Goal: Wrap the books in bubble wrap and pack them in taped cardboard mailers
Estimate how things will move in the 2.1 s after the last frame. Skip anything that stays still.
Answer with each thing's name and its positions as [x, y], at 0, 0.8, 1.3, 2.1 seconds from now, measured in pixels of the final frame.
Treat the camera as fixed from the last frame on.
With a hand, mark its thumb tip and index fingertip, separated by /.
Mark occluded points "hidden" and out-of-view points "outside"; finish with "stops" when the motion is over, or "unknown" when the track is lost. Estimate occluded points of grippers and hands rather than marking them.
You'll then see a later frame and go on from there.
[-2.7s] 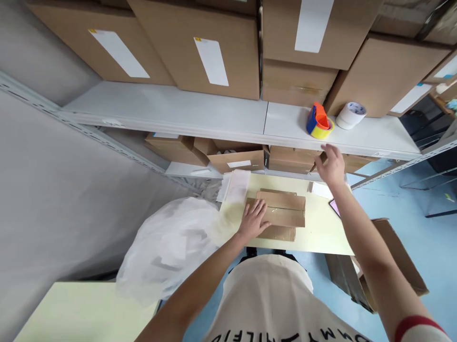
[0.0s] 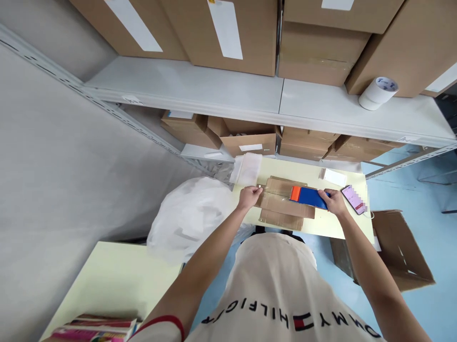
blue and orange tape dispenser: [308, 197] [308, 194] [316, 194] [344, 201]
right hand: [316, 189]/[325, 201] [316, 189]/[326, 201] [317, 189]/[327, 201] [335, 203]/[341, 209]

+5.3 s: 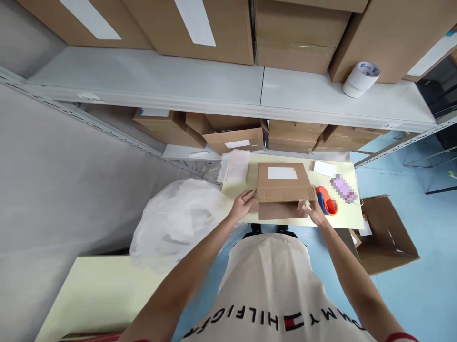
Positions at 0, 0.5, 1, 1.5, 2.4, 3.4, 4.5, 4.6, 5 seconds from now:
bubble-wrapped book: [237, 167] [237, 167] [237, 167] [237, 167] [235, 166] [217, 165] [277, 187] stops
left hand: [255, 197]/[255, 192] [252, 184]/[251, 176] [266, 206]/[254, 181] [263, 208]/[250, 184] [236, 180]/[232, 173] [215, 173]/[212, 171] [249, 188]/[235, 173] [254, 197]/[243, 177] [254, 193]/[258, 188]

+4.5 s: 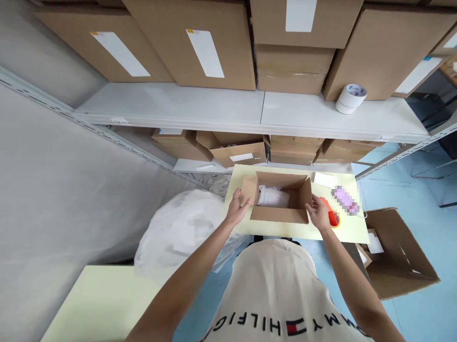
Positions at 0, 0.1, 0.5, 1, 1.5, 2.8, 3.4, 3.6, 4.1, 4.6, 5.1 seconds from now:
blue and orange tape dispenser: [331, 215] [331, 215] [331, 215] [331, 215] [323, 207] [294, 192] [296, 192] [304, 195] [302, 194] [301, 193] [320, 200]
left hand: [251, 198]/[238, 184] [254, 207]/[246, 187] [256, 203]/[259, 199] [257, 202]/[264, 185] [265, 207]/[270, 190] [284, 189]/[280, 192] [270, 189]/[268, 194] [250, 190]/[249, 196] [254, 195]/[252, 189] [266, 192]/[257, 181] [269, 194]/[269, 181]
right hand: [305, 204]/[309, 192] [301, 209]/[298, 200] [303, 207]/[300, 201] [296, 204]/[294, 190] [322, 213]/[325, 207] [303, 184]/[303, 187] [305, 186]/[307, 190] [312, 188]/[314, 192] [310, 189]/[311, 193] [309, 189]/[309, 192] [326, 197]/[324, 200]

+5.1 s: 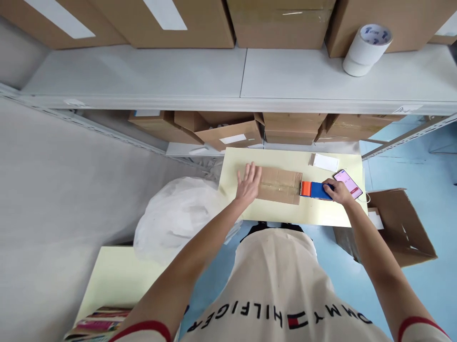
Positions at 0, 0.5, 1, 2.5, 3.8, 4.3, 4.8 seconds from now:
small cardboard mailer box: [276, 185] [274, 182] [273, 182] [258, 192] [292, 189] [290, 192] [273, 192]
blue and orange tape dispenser: [316, 190] [327, 193] [316, 185] [323, 205] [328, 209] [309, 225] [293, 222]
left hand: [261, 182]/[261, 168] [300, 205]/[300, 182] [304, 204]/[304, 185] [245, 186]/[242, 182] [323, 195]/[317, 196] [293, 191]/[290, 190] [279, 194]/[275, 192]
right hand: [324, 186]/[322, 188] [326, 192]/[333, 197] [316, 187]/[321, 189] [285, 186]/[284, 182] [326, 219]/[318, 221] [309, 226]/[297, 234] [294, 225]/[281, 234]

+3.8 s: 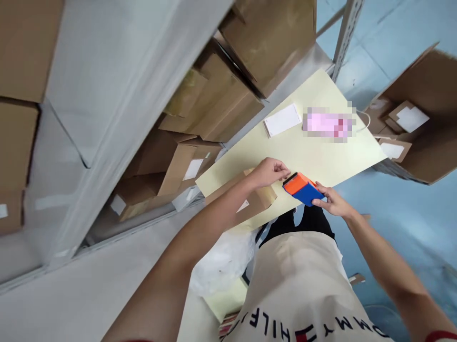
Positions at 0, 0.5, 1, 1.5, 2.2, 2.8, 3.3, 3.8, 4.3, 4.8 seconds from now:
small cardboard mailer box: [246, 199] [257, 193] [247, 199] [241, 199] [224, 200] [226, 206] [224, 202] [211, 195] [213, 197] [225, 202]
blue and orange tape dispenser: [303, 190] [302, 210] [286, 215] [281, 216] [258, 170] [279, 203] [279, 219] [258, 165] [275, 214] [258, 169]
left hand: [292, 173]/[288, 177] [268, 181]/[263, 184] [261, 190]/[257, 190] [252, 205]/[254, 197] [249, 184]/[244, 167] [247, 180]/[244, 165] [239, 176]/[229, 161] [246, 181]/[224, 159] [245, 181]/[226, 160] [243, 191]/[219, 172]
right hand: [311, 200]/[310, 200] [306, 206]/[301, 220] [291, 214]/[286, 228] [286, 212]/[283, 226] [259, 166]/[263, 159] [290, 209]/[282, 185] [287, 227]/[287, 201] [265, 173]/[257, 153] [286, 220]/[280, 195] [264, 172]/[257, 157]

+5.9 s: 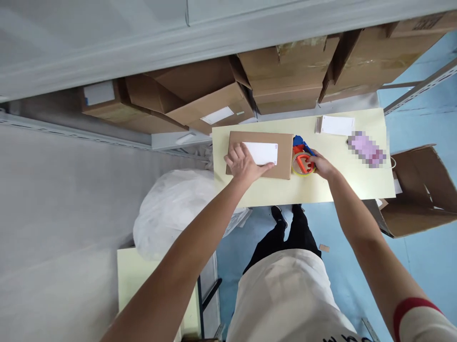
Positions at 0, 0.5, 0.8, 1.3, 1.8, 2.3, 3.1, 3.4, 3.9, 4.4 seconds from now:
small cardboard mailer box: [259, 155] [255, 157] [255, 157] [255, 158] [250, 158] [250, 158] [250, 158] [250, 158] [250, 158] [263, 163]
blue and orange tape dispenser: [303, 157] [301, 179] [297, 188] [306, 187] [288, 162] [282, 120] outside outside outside outside
left hand: [272, 163]/[247, 137] [283, 162]/[273, 136] unknown
right hand: [306, 162]/[302, 151] [308, 188]/[300, 168] [301, 197]/[292, 183] [315, 199]/[315, 170] [309, 184]/[309, 156] [309, 159]/[315, 119] outside outside [294, 183]/[294, 162] [300, 157]/[297, 159]

